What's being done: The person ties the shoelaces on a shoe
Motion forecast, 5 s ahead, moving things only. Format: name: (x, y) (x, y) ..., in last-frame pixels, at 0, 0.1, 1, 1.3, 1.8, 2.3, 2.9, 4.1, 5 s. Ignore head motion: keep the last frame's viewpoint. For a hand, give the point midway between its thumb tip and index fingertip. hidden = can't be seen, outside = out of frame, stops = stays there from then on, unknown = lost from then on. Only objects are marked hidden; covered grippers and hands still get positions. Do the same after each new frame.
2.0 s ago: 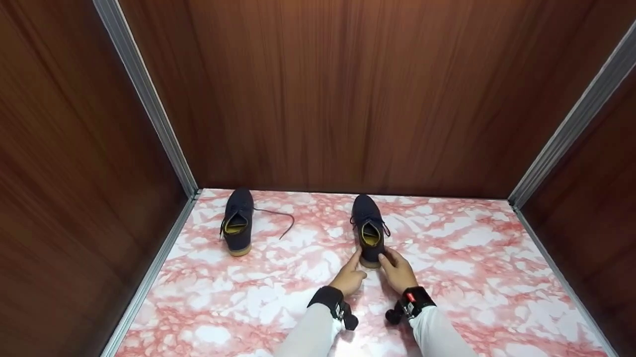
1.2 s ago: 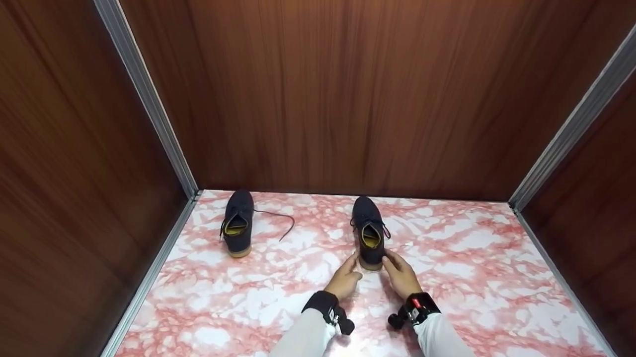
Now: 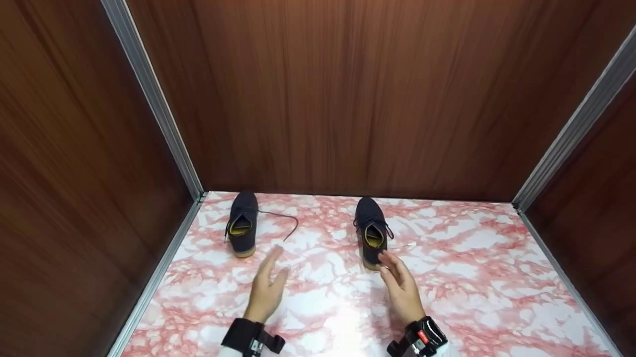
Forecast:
navy shoe with yellow lining: (242, 224) (242, 224) (242, 224) (243, 223) (243, 222) (245, 223) (281, 230) (325, 252) (333, 258)
dark shoelace: (252, 211) (252, 211) (252, 211) (252, 211) (252, 211) (252, 211) (285, 220) (327, 246) (336, 252)
left hand: (289, 253) (276, 248) (227, 226) (240, 231) (238, 233) (239, 234) (271, 250) (307, 278) (327, 258)
right hand: (387, 255) (382, 256) (343, 255) (339, 250) (336, 250) (340, 251) (339, 249) (337, 257) (344, 262)

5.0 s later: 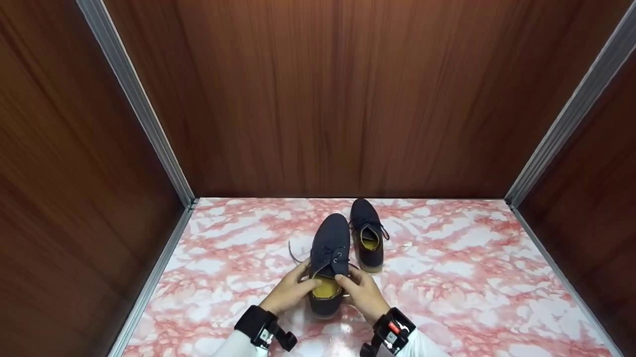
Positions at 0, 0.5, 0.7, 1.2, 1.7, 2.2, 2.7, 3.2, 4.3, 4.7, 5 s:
navy shoe with yellow lining: (329, 264) (328, 270) (326, 275) (327, 277) (331, 272) (329, 278) (337, 286) stops
dark shoelace: (332, 257) (330, 263) (328, 268) (328, 269) (333, 265) (332, 270) (338, 275) stops
left hand: (323, 263) (319, 257) (310, 249) (299, 243) (313, 259) (319, 261) (328, 267) (331, 269) (316, 266) (317, 258) (319, 254)
right hand: (340, 267) (341, 277) (340, 279) (343, 281) (347, 276) (349, 272) (357, 272) (355, 269) (386, 249) (396, 244) (391, 237)

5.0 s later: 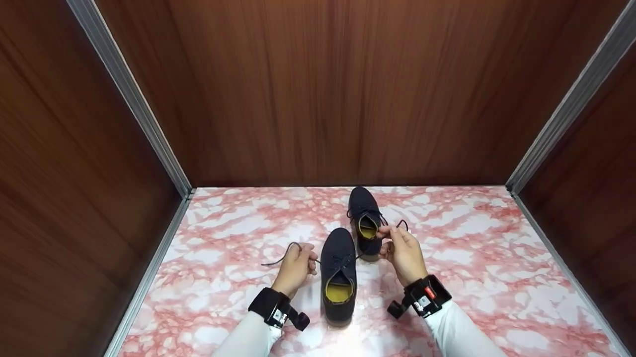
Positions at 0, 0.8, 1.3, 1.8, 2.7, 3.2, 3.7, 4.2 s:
dark shoelace: (340, 264) (340, 262) (339, 261) (340, 259) (348, 252) (348, 254) (349, 246) (347, 254)
left hand: (316, 244) (325, 233) (326, 230) (344, 227) (360, 227) (348, 240) (358, 248) (350, 244)
right hand: (389, 226) (376, 216) (367, 216) (371, 212) (382, 211) (379, 209) (347, 201) (362, 231)

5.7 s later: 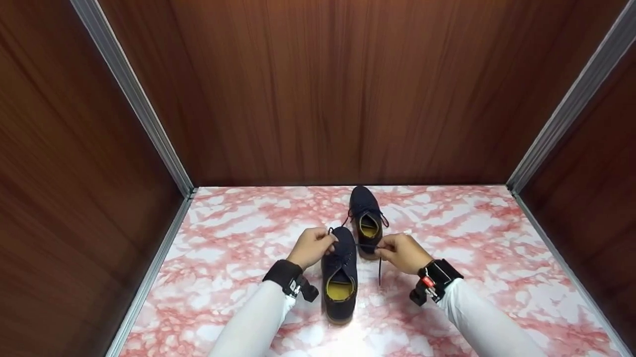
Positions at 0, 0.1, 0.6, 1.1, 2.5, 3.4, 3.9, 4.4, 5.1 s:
dark shoelace: (348, 249) (348, 249) (348, 249) (348, 252) (337, 260) stops
left hand: (339, 238) (339, 238) (340, 240) (338, 240) (334, 253) (331, 260) stops
right hand: (383, 252) (384, 251) (389, 251) (382, 251) (347, 260) (362, 253) (355, 245) (350, 248) (345, 251)

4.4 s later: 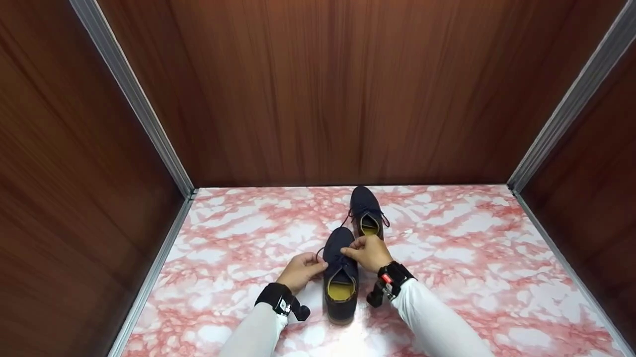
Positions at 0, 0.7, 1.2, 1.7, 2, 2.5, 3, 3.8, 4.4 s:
left hand: (332, 262) (332, 262) (332, 263) (332, 263) (332, 263) (332, 264) (332, 261) (324, 232) (317, 227)
right hand: (351, 249) (346, 252) (346, 253) (346, 254) (345, 255) (348, 246) (359, 223) (366, 222) (381, 221)

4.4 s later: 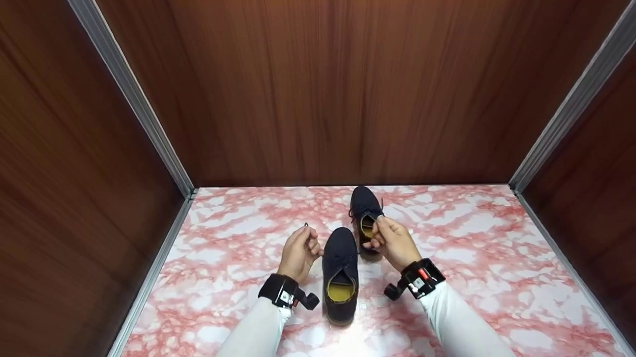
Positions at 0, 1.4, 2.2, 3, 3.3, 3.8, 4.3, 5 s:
left hand: (317, 228) (306, 242) (306, 253) (311, 252) (312, 253) (314, 256) (315, 254) (312, 250)
right hand: (382, 221) (421, 235) (421, 248) (416, 250) (415, 250) (412, 253) stops

